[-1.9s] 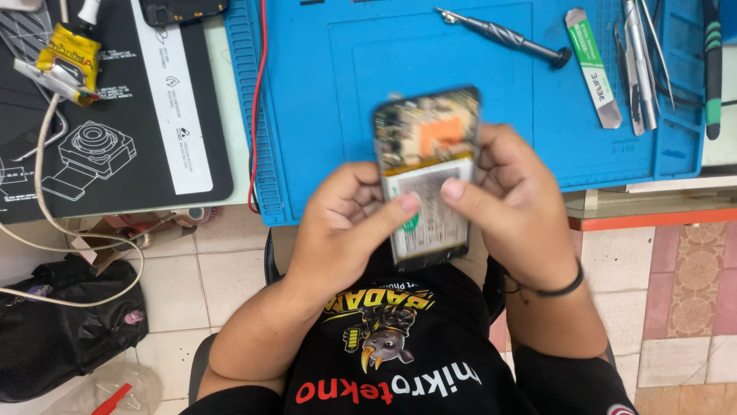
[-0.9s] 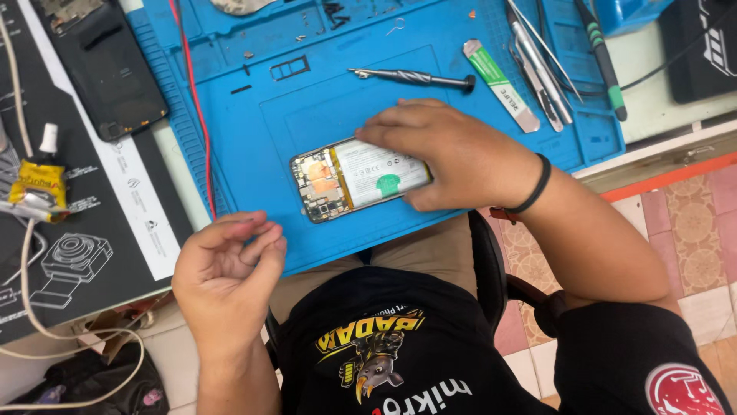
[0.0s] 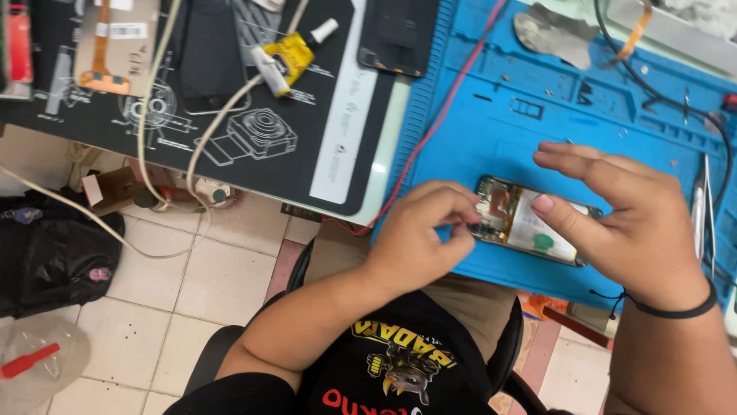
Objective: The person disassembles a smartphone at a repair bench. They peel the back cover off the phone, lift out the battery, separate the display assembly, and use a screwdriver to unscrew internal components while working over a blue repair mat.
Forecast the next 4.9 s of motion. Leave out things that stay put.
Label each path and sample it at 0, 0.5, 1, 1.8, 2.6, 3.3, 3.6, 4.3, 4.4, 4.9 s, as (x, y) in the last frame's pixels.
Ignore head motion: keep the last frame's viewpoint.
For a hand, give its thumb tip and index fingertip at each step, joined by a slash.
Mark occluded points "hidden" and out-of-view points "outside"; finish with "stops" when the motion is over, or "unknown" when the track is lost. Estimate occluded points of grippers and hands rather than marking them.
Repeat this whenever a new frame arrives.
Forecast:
gray precision screwdriver: (597, 178) (597, 178) (597, 178) (597, 178) (597, 178) (592, 174) (598, 209) (568, 267) (565, 264) (604, 265)
left hand: (465, 227)/(472, 216) (453, 237)/(449, 230) (432, 233)/(414, 230) (416, 209)/(401, 204) (433, 215)/(415, 217) (475, 208)/(476, 190) (552, 191)/(571, 169) (504, 239)/(510, 226) (499, 243)/(502, 231) (494, 267)/(509, 197)
right hand: (537, 205)/(545, 162) (523, 206)/(530, 164) (600, 272)/(610, 255) (590, 260)/(601, 252) (598, 258)/(611, 246) (599, 188)/(604, 174) (607, 225)/(598, 207) (584, 280)/(577, 262) (581, 282)/(576, 264) (614, 274)/(605, 261)

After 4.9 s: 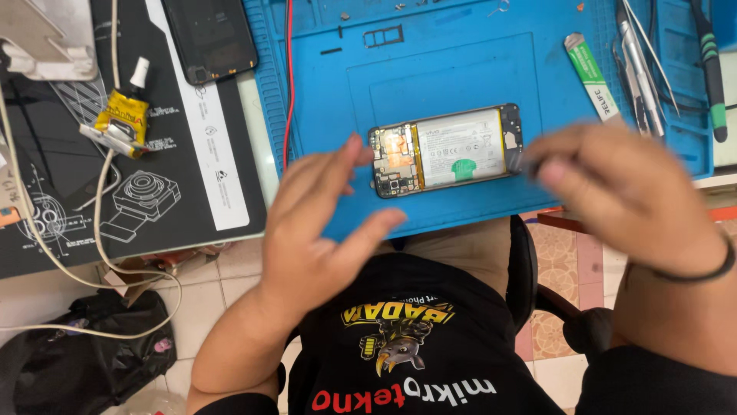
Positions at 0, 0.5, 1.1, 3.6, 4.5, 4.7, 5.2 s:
opened smartphone with exposed battery: (447, 150) (447, 150) (424, 152) (417, 137) stops
gray precision screwdriver: (527, 164) (497, 76) (510, 78) stops
left hand: (399, 222)/(366, 149) (423, 214)/(390, 139) (421, 213)/(380, 133) (399, 217)/(347, 130) (401, 180)/(366, 95) (403, 189)/(373, 95) (405, 195)/(371, 99)
right hand: (539, 169)/(528, 158) (510, 100)/(510, 85) (438, 195)/(411, 148) unknown

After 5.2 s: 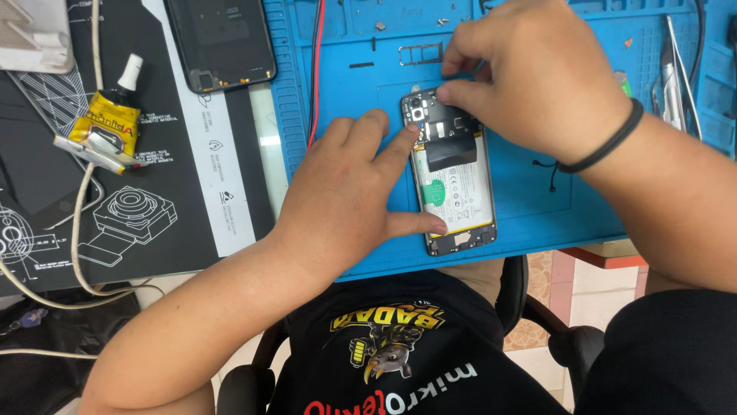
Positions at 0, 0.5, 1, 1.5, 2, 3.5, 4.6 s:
black phone back cover: (221, 41) (221, 41) (221, 41) (221, 41) (221, 41) (226, 36) (463, 188)
black motherboard cover plate: (442, 119) (439, 116) (437, 116) (439, 115) (439, 114) (370, 121) (370, 121)
left hand: (435, 235)/(407, 129) (432, 232)/(406, 129) (430, 231)/(407, 128) (430, 227)/(402, 131) (428, 227)/(404, 131) (199, 55)/(152, 9) (445, 273)/(421, 200)
right hand: (449, 95)/(458, 71) (462, 100)/(448, 87) (464, 106)/(434, 90) (492, 126)/(470, 96) (502, 143)/(483, 113) (487, 189)/(506, 144) (495, 225)/(512, 158)

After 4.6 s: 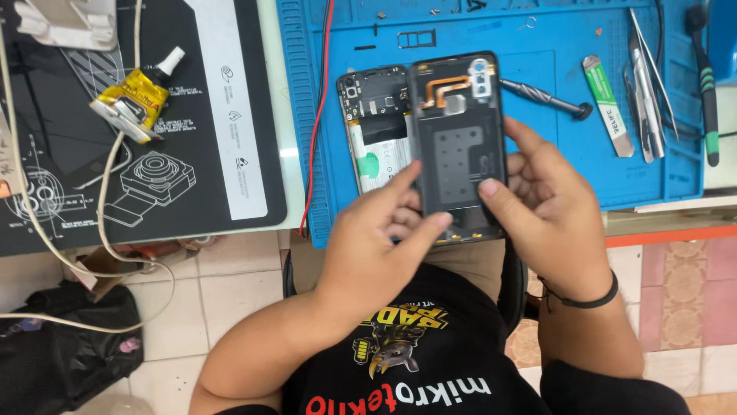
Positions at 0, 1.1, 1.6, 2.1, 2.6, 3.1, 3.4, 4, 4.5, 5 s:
black phone back cover: (459, 150) (454, 135) (453, 135) (454, 140) (450, 143) (432, 150) (448, 126) stops
left hand: (445, 223)/(422, 160) (428, 226)/(396, 145) (421, 226)/(396, 156) (419, 228)/(395, 157) (417, 231)/(401, 157) (416, 229)/(398, 155) (417, 227)/(397, 154) stops
right hand: (490, 186)/(503, 125) (440, 99)/(430, 83) (449, 110)/(449, 100) (457, 112)/(462, 92) (442, 107)/(455, 81) (430, 92)/(429, 53) (427, 90)/(419, 54) (435, 108)/(395, 60) (430, 148)/(402, 108) (435, 158)/(425, 113)

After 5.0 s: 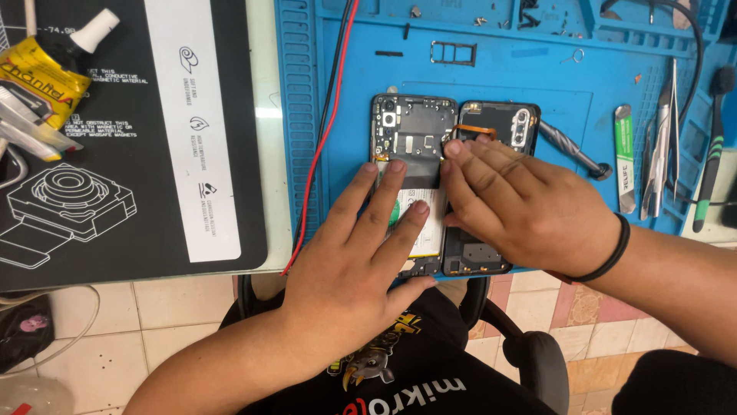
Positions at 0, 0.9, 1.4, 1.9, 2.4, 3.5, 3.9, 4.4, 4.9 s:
black phone back cover: (488, 189) (488, 189) (488, 189) (488, 189) (488, 189) (479, 199) (466, 209) (464, 220) (464, 220)
right hand: (450, 210)/(452, 162) (459, 203)/(453, 147) (457, 152)/(450, 108) (461, 155)/(458, 98) (469, 166)/(482, 127) (477, 154)/(481, 135) (468, 142)/(467, 93) (469, 136)/(465, 94) (463, 155)/(432, 107)

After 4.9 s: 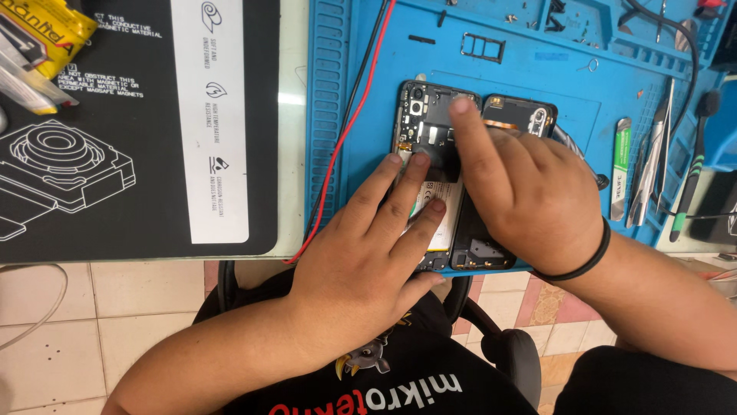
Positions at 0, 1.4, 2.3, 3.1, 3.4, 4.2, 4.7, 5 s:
gray precision screwdriver: (567, 141) (567, 141) (567, 141) (567, 141) (567, 141) (567, 141) (558, 153) (555, 151)
left hand: (437, 285)/(436, 204) (465, 131)/(471, 66) (453, 126)/(464, 68) (453, 133)/(471, 59) (440, 130)/(474, 11) (455, 231)/(458, 150) (325, 297)/(319, 247) (347, 282)/(343, 239)
right hand: (479, 151)/(463, 98) (422, 221)/(449, 203) (459, 203)/(478, 150) (461, 195)/(482, 152) (462, 197)/(482, 153) (434, 205)/(468, 143) (574, 186)/(592, 168) (566, 182)/(581, 173)

